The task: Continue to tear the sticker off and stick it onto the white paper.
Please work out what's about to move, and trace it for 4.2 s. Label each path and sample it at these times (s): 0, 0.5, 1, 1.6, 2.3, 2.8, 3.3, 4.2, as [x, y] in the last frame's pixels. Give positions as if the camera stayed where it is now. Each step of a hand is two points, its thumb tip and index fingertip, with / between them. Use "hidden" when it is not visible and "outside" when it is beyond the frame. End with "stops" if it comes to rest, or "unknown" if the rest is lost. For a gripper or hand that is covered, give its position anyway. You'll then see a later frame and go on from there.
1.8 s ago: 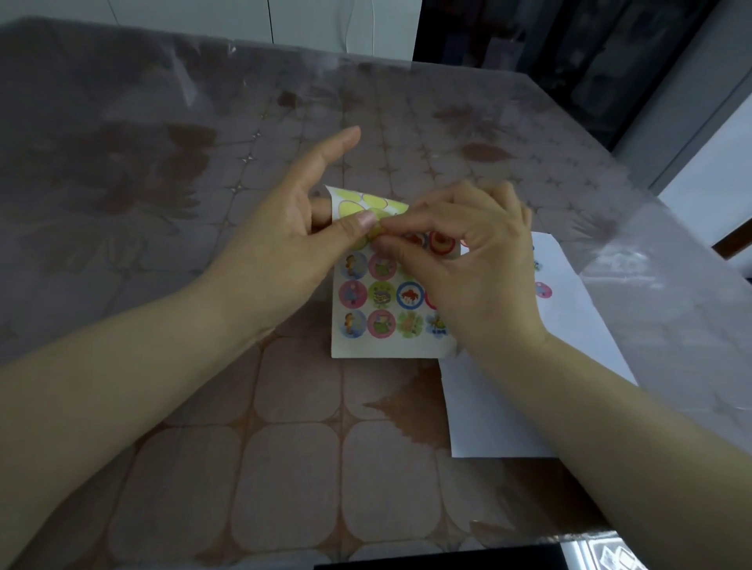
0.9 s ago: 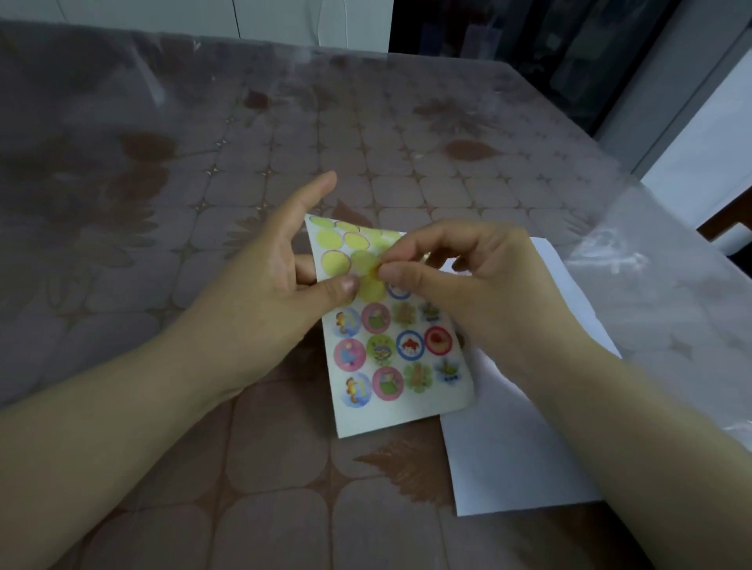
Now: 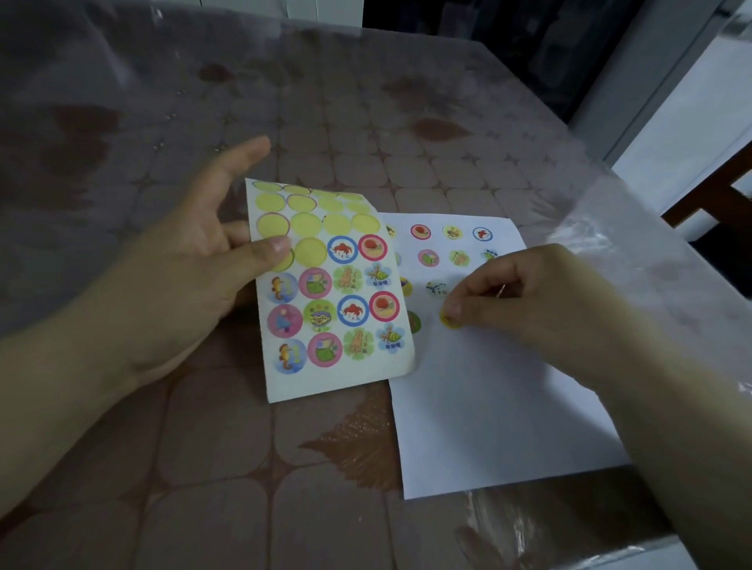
sticker sheet: [331, 288] [334, 287] [333, 282] [314, 262] [308, 265] [309, 266] [299, 268] [302, 293]
blue-rimmed sticker with red figure: [342, 249] [345, 254] [344, 248] [331, 231] [326, 237] [328, 237] [306, 244] [313, 264]
red-rimmed snail sticker: [372, 247] [374, 252] [375, 242] [369, 226] hidden hidden hidden hidden
light blue cartoon sticker: [281, 287] [285, 292] [288, 289] hidden hidden hidden [254, 291] hidden
round pink and green sticker: [315, 282] [319, 288] [320, 284] [301, 275] [304, 278] [304, 278] [287, 282] hidden
blue flower-shaped bee sticker: [378, 276] [380, 280] hidden hidden hidden hidden hidden [355, 297]
left hand: [289, 241]/[274, 131] [292, 252]/[264, 116] [301, 254]/[284, 121] [312, 242]/[333, 169] [311, 256]/[314, 118] [315, 256]/[309, 118] [295, 212]/[295, 131] [341, 308]/[317, 162]
right hand: [440, 308]/[443, 313] [433, 294]/[478, 283] [333, 245]/[343, 214] [322, 230]/[334, 206] [319, 242]/[330, 218] [316, 239]/[330, 205] [301, 241]/[303, 227] [312, 257]/[325, 263]

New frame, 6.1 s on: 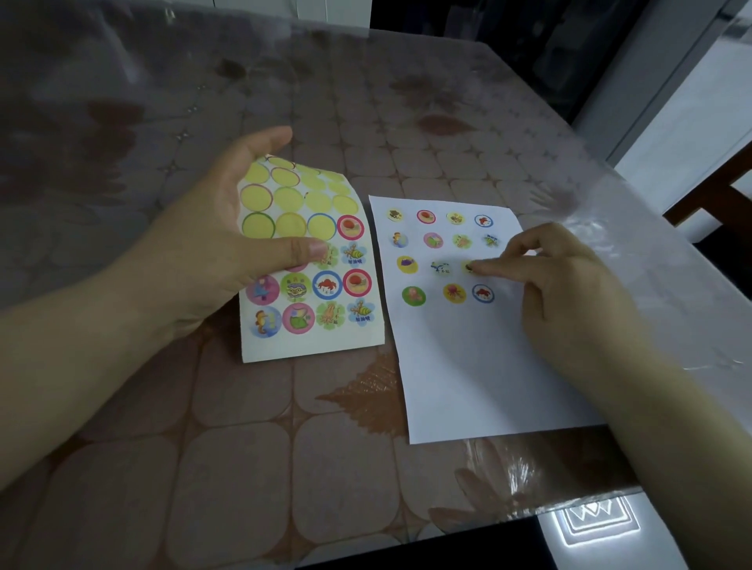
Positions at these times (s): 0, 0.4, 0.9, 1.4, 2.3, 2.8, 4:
sticker sheet: [309, 261] [309, 261] [313, 240] [316, 245] [318, 248] [320, 253] [299, 238]
red-rimmed snail sticker: [350, 227] [350, 229] [360, 220] [363, 218] [364, 223] [361, 221] [348, 205]
blue flower-shaped bee sticker: [354, 254] [354, 255] [363, 249] [365, 249] [367, 251] [368, 251] hidden
left hand: [344, 256]/[313, 123] [323, 258]/[304, 128] [335, 241]/[349, 155] [337, 242]/[352, 179] [337, 250]/[352, 188] [333, 256]/[350, 182] [337, 214]/[333, 131]
right hand: [534, 279]/[468, 267] [556, 279]/[484, 258] [368, 212]/[379, 178] [355, 219]/[356, 188] [353, 223]/[360, 205] [357, 225]/[362, 206] [346, 209]/[348, 165]

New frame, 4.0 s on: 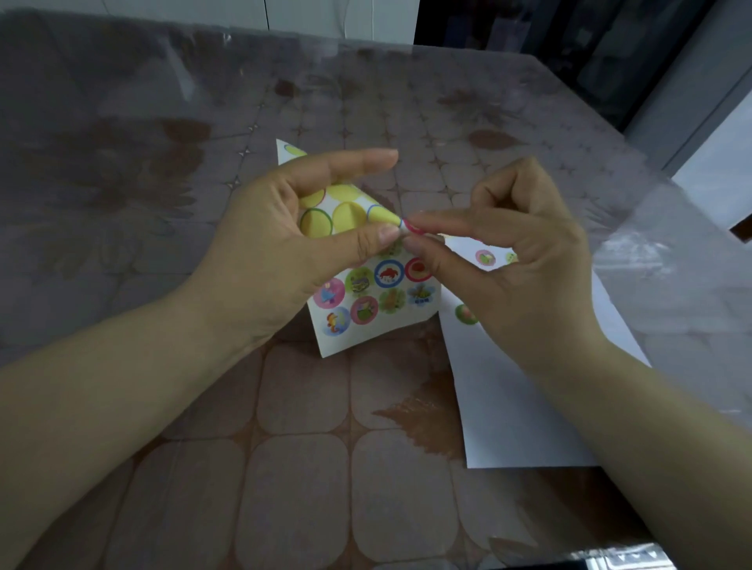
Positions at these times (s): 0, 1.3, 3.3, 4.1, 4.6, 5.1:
sticker sheet: [364, 256] [357, 233] [386, 286] [394, 262] [410, 260] [407, 267]
red-rimmed snail sticker: [415, 226] [428, 209] [573, 315] stops
light blue cartoon sticker: hidden hidden [345, 286] [366, 273] [380, 264] [375, 264]
left hand: [403, 235]/[402, 154] [390, 229]/[385, 139] [366, 256]/[388, 146] [391, 247]/[384, 130] [368, 251]/[392, 155] [367, 241]/[378, 166]
right hand: [411, 229]/[418, 188] [421, 207]/[428, 191] [555, 314]/[581, 291] [379, 273]/[386, 241] [382, 257]/[380, 226] [376, 248]/[372, 229]

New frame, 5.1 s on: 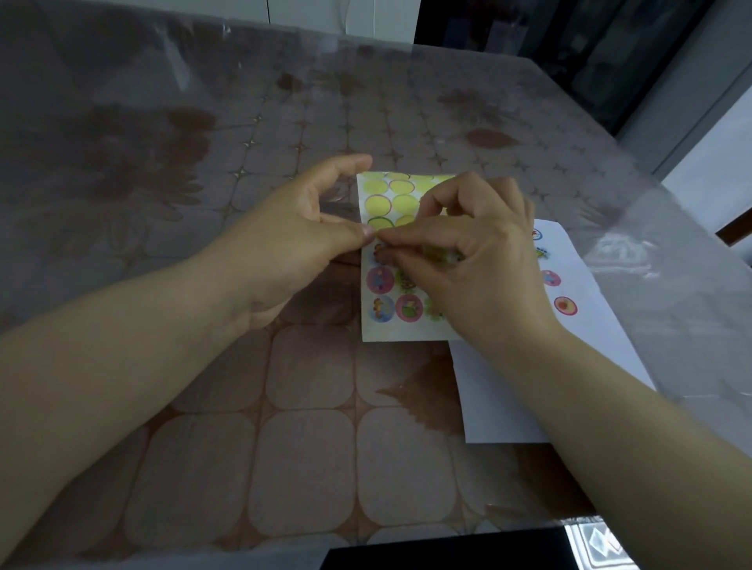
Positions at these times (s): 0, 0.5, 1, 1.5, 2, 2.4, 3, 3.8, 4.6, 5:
sticker sheet: [409, 256] [411, 245] [413, 268] [419, 278] [386, 238] [386, 238] [395, 232] [403, 243] [405, 230] [411, 248]
light blue cartoon sticker: [381, 250] [379, 252] [388, 255] [392, 251] [492, 337] [476, 332] stops
round pink and green sticker: hidden hidden hidden hidden [379, 225] [378, 226] [388, 217] [398, 223] [395, 220] [406, 228]
left hand: [372, 230]/[384, 158] [374, 226]/[373, 148] [374, 232]/[371, 136] [395, 299]/[424, 217] [355, 233]/[379, 189] [357, 232]/[375, 187] [367, 222]/[357, 127] [391, 193]/[384, 102] [391, 192]/[380, 96] [403, 240]/[374, 125]
right hand: [382, 236]/[377, 218] [381, 240]/[374, 238] [383, 250]/[389, 247] [385, 245]/[387, 245] [475, 319]/[477, 332] [467, 317]/[470, 331] [453, 295]/[491, 270] [387, 211]/[391, 198] [390, 207]/[393, 198] [402, 225]/[405, 218]

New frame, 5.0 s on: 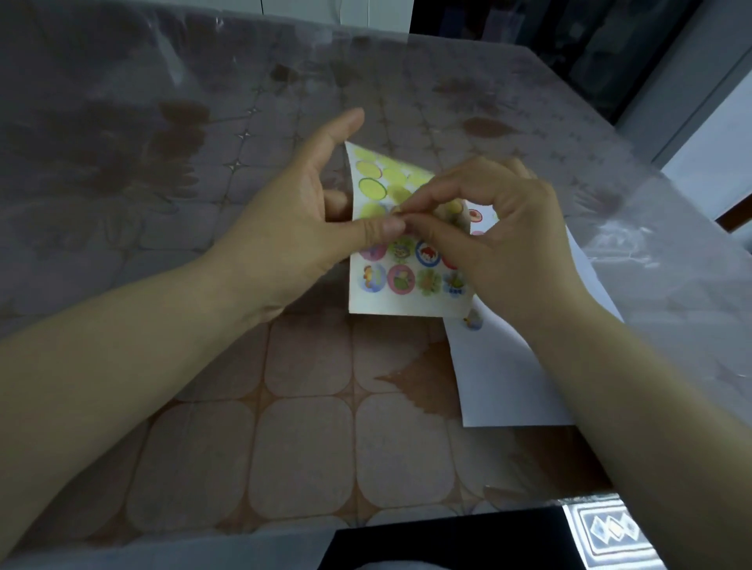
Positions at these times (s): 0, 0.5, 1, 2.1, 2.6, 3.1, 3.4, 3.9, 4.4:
sticker sheet: [407, 235] [379, 217] [392, 225] [405, 224] [395, 220] [397, 209] [388, 224] [379, 236] [382, 235]
round pink and green sticker: [401, 214] [515, 295] [508, 319] hidden hidden hidden hidden [506, 320] [506, 320]
green flower-shaped sticker: hidden [397, 201] [409, 210] [422, 225] [415, 219] [410, 227] [414, 233] [566, 288] [544, 321]
blue flower-shaped bee sticker: hidden [423, 202] [436, 211] hidden hidden hidden hidden [427, 232] [428, 231]
left hand: [398, 227]/[368, 112] [367, 222]/[330, 115] [381, 231]/[346, 123] [406, 235]/[372, 85] [412, 218]/[391, 74] [403, 217]/[381, 103] [390, 218]/[364, 108] [381, 217]/[359, 119] [390, 217]/[367, 117]
right hand: [397, 212]/[400, 204] [498, 291]/[499, 289] [496, 317]/[500, 312] [415, 228]/[436, 206] [417, 225]/[434, 186] [410, 224]/[415, 204] [403, 237]/[417, 222] [544, 282]/[542, 270] [527, 309]/[531, 307]

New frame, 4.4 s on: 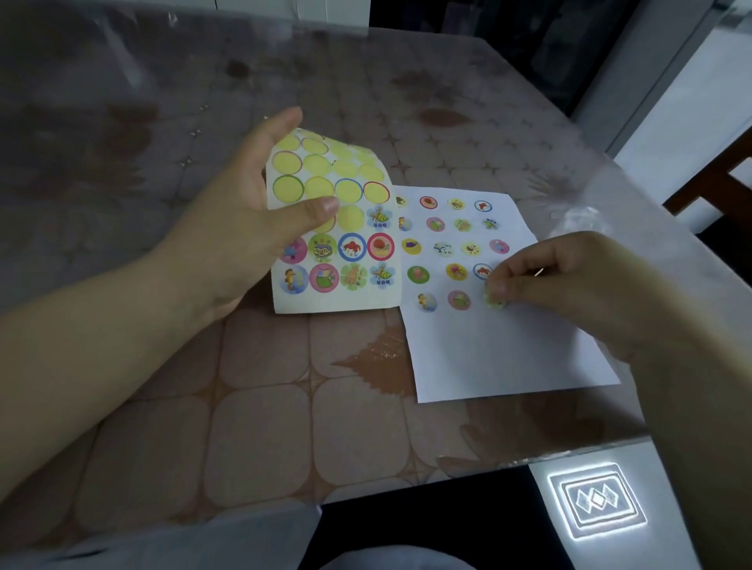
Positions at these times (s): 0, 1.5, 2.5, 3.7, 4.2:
blue flower-shaped bee sticker: [378, 217] [377, 207] [374, 207] [531, 294] [526, 296]
left hand: [337, 204]/[311, 107] [342, 197]/[338, 100] [343, 198]/[334, 102] [330, 195]/[329, 100] [328, 196]/[325, 104]
right hand: [480, 288]/[482, 285] [375, 215]/[378, 193] [377, 215]/[379, 199] [513, 286]/[515, 290] [509, 288]/[513, 280]

